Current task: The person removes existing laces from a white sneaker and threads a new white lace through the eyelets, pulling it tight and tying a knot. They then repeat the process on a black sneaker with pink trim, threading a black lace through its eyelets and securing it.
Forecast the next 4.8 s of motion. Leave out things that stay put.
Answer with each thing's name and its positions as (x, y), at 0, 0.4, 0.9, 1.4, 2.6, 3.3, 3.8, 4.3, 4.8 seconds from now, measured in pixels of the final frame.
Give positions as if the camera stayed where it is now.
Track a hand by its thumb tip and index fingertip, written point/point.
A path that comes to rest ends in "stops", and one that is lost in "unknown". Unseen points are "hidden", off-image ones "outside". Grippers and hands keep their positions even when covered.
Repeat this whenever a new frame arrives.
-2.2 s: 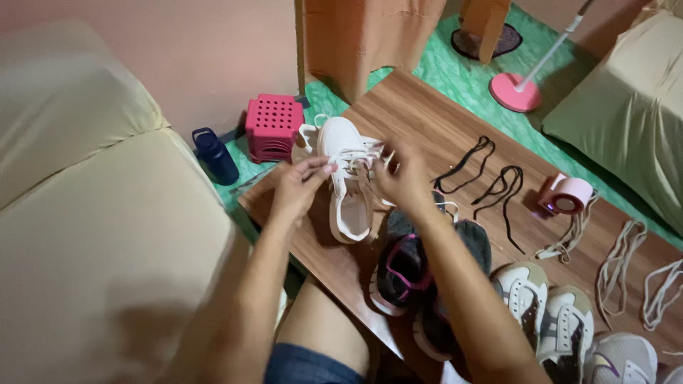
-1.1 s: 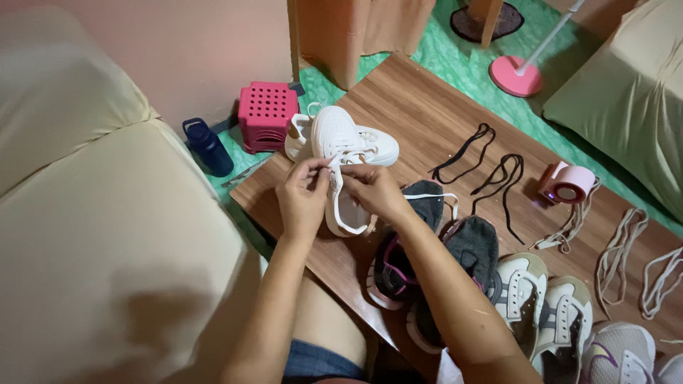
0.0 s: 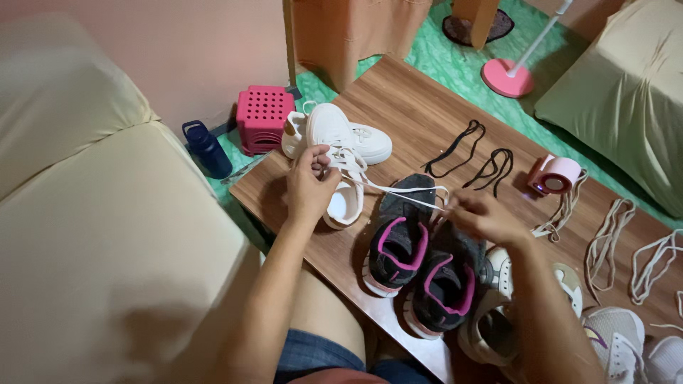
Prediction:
white shoelace: (371, 185) (382, 192) (356, 179) (352, 176) (378, 169) (387, 165) (369, 131) (351, 156) (348, 160)
left hand: (336, 170)/(328, 150) (335, 171)/(329, 162) (336, 159)/(337, 163) (341, 182)/(321, 159) (373, 177)/(382, 166) (392, 170)/(400, 155) (367, 102)/(378, 88) (340, 182)/(340, 174) (349, 176)/(349, 166)
right hand: (448, 210)/(449, 217) (516, 233)/(519, 239) (366, 193)/(374, 182) (374, 192)/(387, 204) (385, 170)/(380, 176) (404, 159)/(397, 170) (393, 172)/(393, 167) (365, 160)/(363, 162) (356, 162)/(358, 171)

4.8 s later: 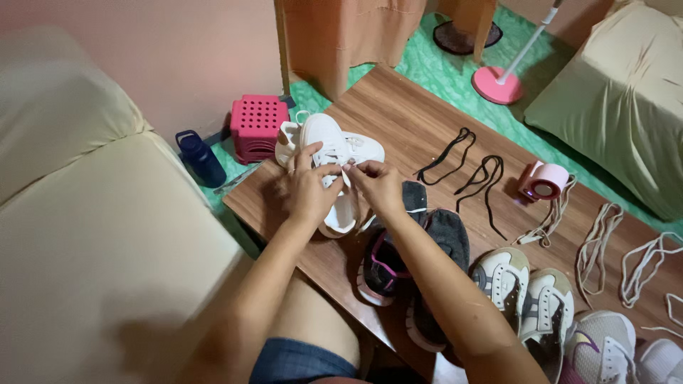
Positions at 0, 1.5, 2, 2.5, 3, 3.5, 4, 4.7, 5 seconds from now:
white shoelace: (339, 164) (342, 165) (313, 171) (317, 173) (328, 168) (328, 168) (330, 167) (328, 158) (346, 158)
left hand: (341, 181)/(340, 171) (333, 177)/(328, 169) (264, 173)/(261, 169) (292, 173)/(296, 150) (323, 177)/(318, 169) (321, 180)/(313, 186) (318, 177)/(318, 182) (321, 165)/(323, 172) (316, 176)/(322, 181)
right hand: (347, 166)/(350, 176) (346, 179)/(348, 167) (346, 179)/(349, 164) (346, 181)/(351, 164) (343, 180)/(348, 164) (338, 185)/(345, 166) (345, 162)/(341, 156) (331, 162)/(323, 147) (387, 135)/(387, 126)

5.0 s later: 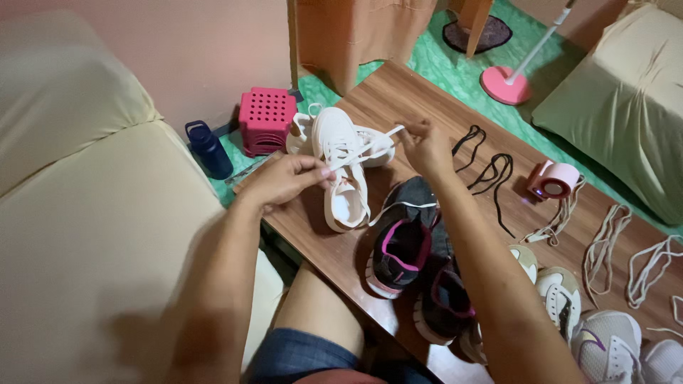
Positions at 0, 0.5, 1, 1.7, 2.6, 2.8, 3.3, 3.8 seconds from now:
white shoelace: (357, 154) (340, 166) (334, 157) (338, 164) (339, 165) (341, 164) (375, 187) (377, 188)
left hand: (329, 171)/(333, 176) (331, 169)/(334, 170) (330, 173)/(327, 170) (330, 173)/(327, 175) (336, 193)/(331, 173) stops
right hand: (399, 132)/(399, 124) (347, 176)/(345, 174) (338, 157)/(334, 164) (344, 184)/(339, 178) (341, 183)/(339, 176) (346, 188)/(348, 186) (460, 205)/(469, 203) (486, 216)/(493, 216)

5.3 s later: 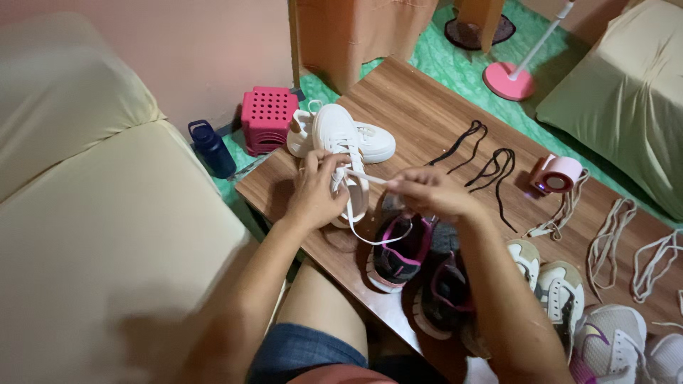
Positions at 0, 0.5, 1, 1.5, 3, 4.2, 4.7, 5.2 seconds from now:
white shoelace: (357, 176) (374, 147) (352, 146) (346, 153) (346, 181) (354, 184) (350, 183) (344, 168)
left hand: (343, 191)/(345, 158) (354, 111)/(353, 109) (344, 140)/(349, 122) (352, 178)/(349, 170) (339, 207)/(332, 207) (349, 223)/(343, 217) (345, 183)/(345, 175) (332, 142)/(328, 140)
right hand: (392, 183)/(393, 194) (421, 202)/(416, 208) (377, 165)/(373, 165) (369, 160)/(368, 156) (361, 173)/(366, 148) (365, 177)/(380, 156) (361, 176)/(362, 160) (352, 144)/(351, 140)

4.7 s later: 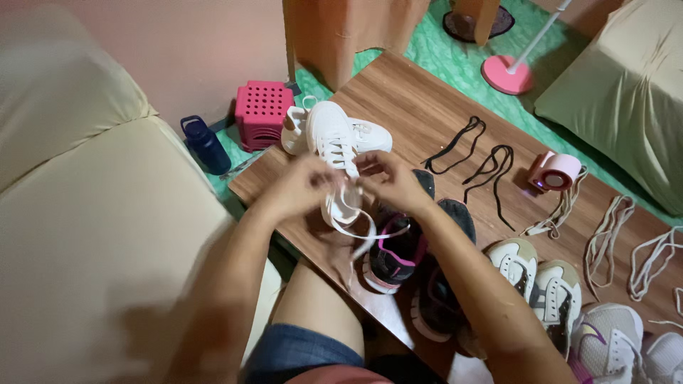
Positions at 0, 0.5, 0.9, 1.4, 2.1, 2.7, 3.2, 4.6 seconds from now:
white shoelace: (344, 187) (338, 171) (334, 167) (335, 170) (335, 167) (336, 172) (338, 175) (343, 180)
left hand: (339, 187)/(339, 179) (325, 145)/(321, 142) (323, 147)/(317, 145) (325, 155)/(319, 154) (322, 160)/(319, 156) (322, 166)/(320, 164) (334, 175)/(324, 173) (334, 208)/(326, 205)
right hand: (356, 179)/(356, 162) (346, 146)/(346, 142) (344, 142)/(347, 149) (345, 159)/(348, 157) (352, 159)/(353, 152) (351, 165)/(351, 166) (348, 172)/(350, 168) (354, 206)/(356, 210)

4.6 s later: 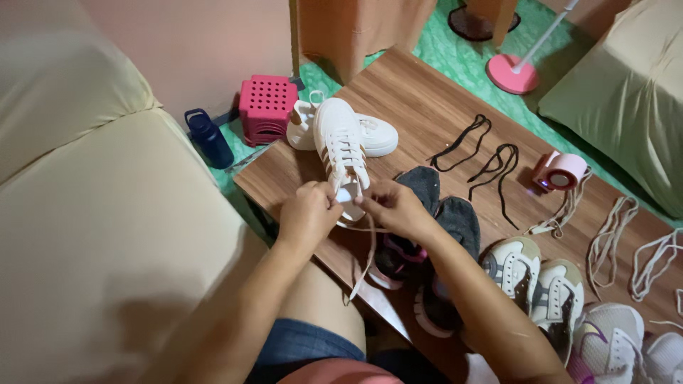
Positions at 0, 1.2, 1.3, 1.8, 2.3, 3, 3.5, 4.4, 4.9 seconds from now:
white sneaker: (343, 159) (340, 167) stops
white shoelace: (348, 176) (345, 185) (344, 184) (344, 190) (341, 191) (349, 161) (345, 161) (340, 171) (346, 171)
left hand: (339, 204)/(330, 201) (341, 191)/(344, 195) (340, 194)/(344, 197) (340, 199)/(346, 201) (336, 201)/(326, 201) (341, 185)/(340, 176) (345, 172)/(339, 163) (337, 165)/(342, 172) (339, 170)/(344, 179)
right hand: (359, 202)/(361, 206) (353, 212)/(354, 210) (362, 190)/(368, 185) (362, 190)/(366, 189) (350, 203)/(356, 210) (362, 153)/(357, 155) (345, 154)/(343, 165) (350, 180)/(353, 170) (393, 153)/(389, 162)

